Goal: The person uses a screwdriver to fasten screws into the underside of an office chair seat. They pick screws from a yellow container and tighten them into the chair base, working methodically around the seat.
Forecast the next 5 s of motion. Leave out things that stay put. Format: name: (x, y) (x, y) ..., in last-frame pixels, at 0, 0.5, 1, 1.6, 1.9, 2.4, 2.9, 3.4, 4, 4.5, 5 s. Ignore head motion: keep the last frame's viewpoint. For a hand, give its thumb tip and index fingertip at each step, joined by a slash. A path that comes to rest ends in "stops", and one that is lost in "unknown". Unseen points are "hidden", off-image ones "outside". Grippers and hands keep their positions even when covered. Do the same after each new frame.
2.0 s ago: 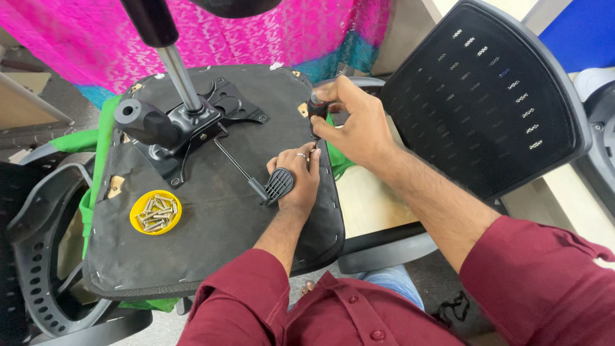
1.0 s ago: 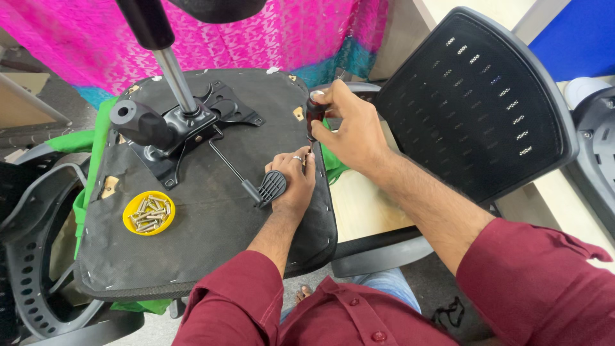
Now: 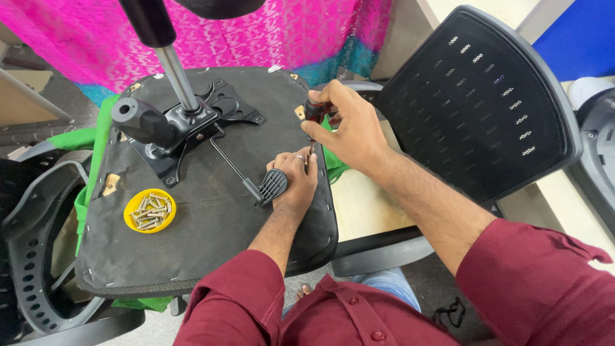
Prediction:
red and black screwdriver: (313, 115) (315, 116) (318, 116) (320, 116) (321, 118) (328, 117) (339, 134) (330, 123) (323, 119) (329, 114) (327, 114)
right hand: (310, 125)/(321, 101) (312, 124)/(322, 99) (313, 123)/(327, 99) (316, 122)/(333, 100) (318, 126)/(335, 103) (326, 123)/(345, 105) (333, 141)/(355, 123) (325, 128)/(344, 110) (324, 126)/(335, 104) (323, 123)/(339, 101) (324, 125)/(334, 98)

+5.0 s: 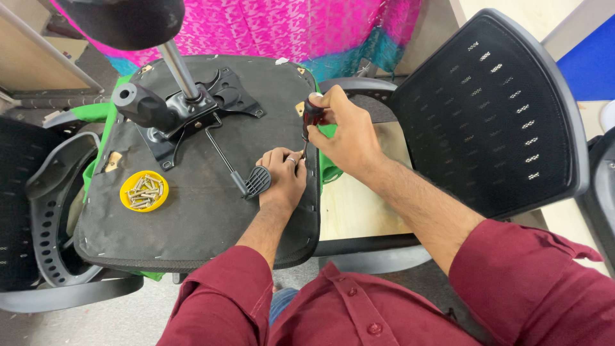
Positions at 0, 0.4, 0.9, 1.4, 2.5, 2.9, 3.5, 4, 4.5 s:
red and black screwdriver: (310, 118) (304, 117) (291, 123) (215, 122) (188, 145) (226, 134) (278, 133) (307, 102) (306, 84)
silver screw: hidden hidden hidden hidden (159, 186) (201, 176) (241, 179) (273, 166) (282, 141)
left hand: (302, 162)/(301, 155) (302, 184)/(297, 157) (264, 201)/(270, 194) (138, 183)/(133, 179) (166, 188)/(147, 171) (208, 181)/(187, 162) (251, 181)/(228, 160) (276, 167)/(262, 153) (283, 145)/(274, 130)
right hand: (307, 129)/(319, 102) (298, 126)/(313, 101) (281, 127)/(300, 106) (212, 131)/(218, 98) (185, 156)/(207, 118) (223, 143)/(257, 110) (272, 144)/(307, 102) (300, 110)/(337, 66) (301, 95)/(334, 47)

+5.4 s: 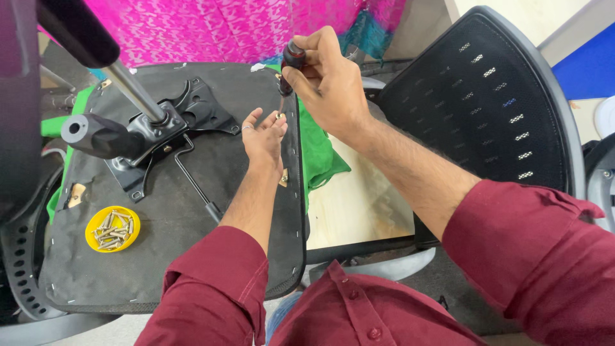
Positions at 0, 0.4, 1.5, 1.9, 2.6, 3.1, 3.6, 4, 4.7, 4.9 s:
red and black screwdriver: (289, 74) (284, 72) (279, 73) (281, 72) (282, 78) (278, 81) (281, 80) stops
left hand: (283, 128)/(261, 111) (287, 129)/(265, 112) (282, 127)/(263, 110) (284, 138)/(268, 116) (283, 156)/(278, 129) (280, 111)/(272, 101) (284, 102)/(275, 84) (290, 108)/(274, 81) (293, 107)/(276, 89) (291, 105)/(278, 86)
right hand: (289, 71)/(303, 48) (283, 72)/(296, 48) (277, 75)/(292, 57) (281, 79)/(292, 52) (278, 78)/(292, 56) (275, 81)/(286, 59) (276, 83)/(288, 64) (281, 85)/(292, 68) stops

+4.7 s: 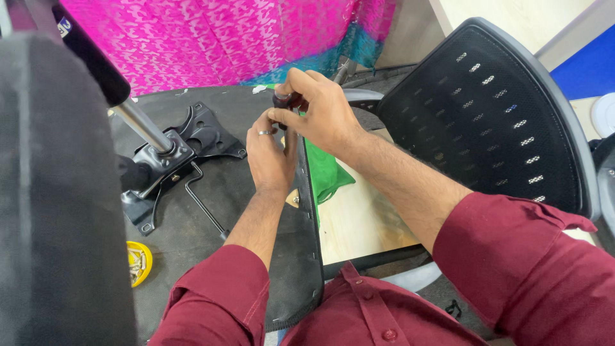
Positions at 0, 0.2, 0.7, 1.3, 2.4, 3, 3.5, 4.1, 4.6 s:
left hand: (293, 129)/(275, 113) (291, 127)/(277, 110) (292, 131)/(280, 116) (289, 126)/(275, 113) (282, 133)/(278, 128) (285, 130)/(278, 127) (264, 142)/(270, 121) (283, 119)/(272, 102) (279, 109)/(273, 84)
right hand: (277, 114)/(291, 95) (277, 113)/(289, 94) (282, 113)/(297, 95) (281, 104)/(297, 85) (281, 104)/(292, 85) (277, 105)/(287, 84) (277, 109)/(295, 89) (273, 97)/(286, 85) (277, 95)/(279, 79)

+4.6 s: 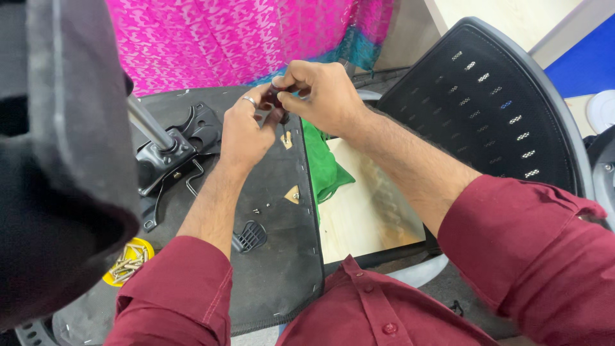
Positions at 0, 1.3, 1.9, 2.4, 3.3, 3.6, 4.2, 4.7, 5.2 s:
left hand: (283, 110)/(277, 85) (278, 160)/(269, 140) (293, 174)/(278, 140) (293, 179)/(278, 142) (295, 181)/(268, 140) (295, 182)/(269, 140) (294, 180)/(277, 141) stops
right hand: (282, 96)/(283, 80) (284, 102)/(291, 77) (282, 102)/(290, 79) (284, 103)/(295, 77) (282, 106)/(296, 80) (281, 104)/(295, 79) (281, 101)/(299, 81) (282, 101)/(295, 79) (285, 102)/(301, 81)

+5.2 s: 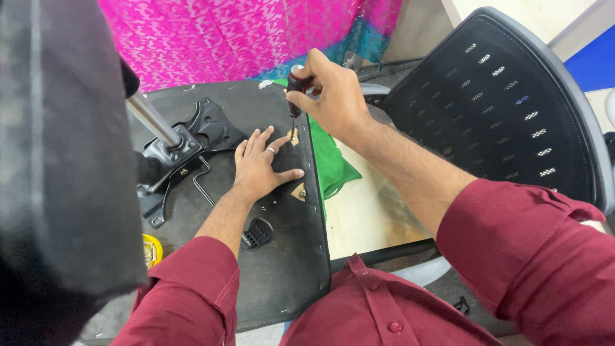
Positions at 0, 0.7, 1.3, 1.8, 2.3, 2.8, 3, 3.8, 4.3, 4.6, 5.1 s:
red and black screwdriver: (296, 95) (301, 95) (299, 95) (300, 97) (299, 95) (303, 114) (296, 119) (228, 166) (179, 238) (169, 247) (172, 241)
left hand: (301, 177)/(286, 137) (301, 175)/(286, 139) (300, 175)/(288, 141) (301, 175)/(287, 139) (302, 174)/(288, 140) (301, 172)/(289, 140) (300, 171)/(288, 140) (200, 210)/(195, 208) (124, 277)/(114, 271) (135, 263)/(133, 258) (141, 258)/(138, 265)
right hand: (291, 97)/(307, 75) (297, 96)/(310, 75) (295, 100)/(310, 74) (295, 103)/(311, 75) (291, 99)/(312, 75) (293, 118)/(314, 94) (288, 128)/(302, 101) (228, 180)/(231, 140) (182, 251)/(173, 215) (172, 260)/(159, 225) (176, 255)/(163, 221)

